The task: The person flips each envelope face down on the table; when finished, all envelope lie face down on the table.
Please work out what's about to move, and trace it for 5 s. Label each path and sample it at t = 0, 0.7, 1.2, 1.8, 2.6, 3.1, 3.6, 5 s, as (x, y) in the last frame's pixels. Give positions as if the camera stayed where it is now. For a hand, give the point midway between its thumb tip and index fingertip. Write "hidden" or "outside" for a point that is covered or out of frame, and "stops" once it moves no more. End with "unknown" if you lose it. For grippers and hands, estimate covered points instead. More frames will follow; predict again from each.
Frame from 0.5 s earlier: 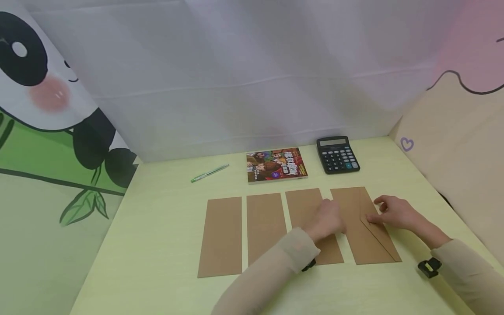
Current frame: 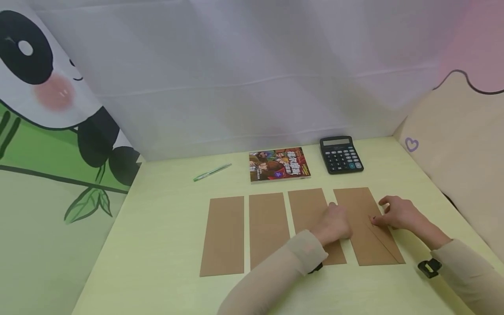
brown kraft paper envelope: (368, 225) (369, 224) (370, 223) (369, 220) (366, 215) (364, 215) (361, 214) (360, 218)
left hand: (337, 228) (338, 229) (340, 230) (350, 217) (352, 204) (353, 201) (354, 199) (337, 207)
right hand: (369, 212) (369, 213) (376, 208) (373, 204) (359, 208) (354, 209) (350, 206) (354, 212)

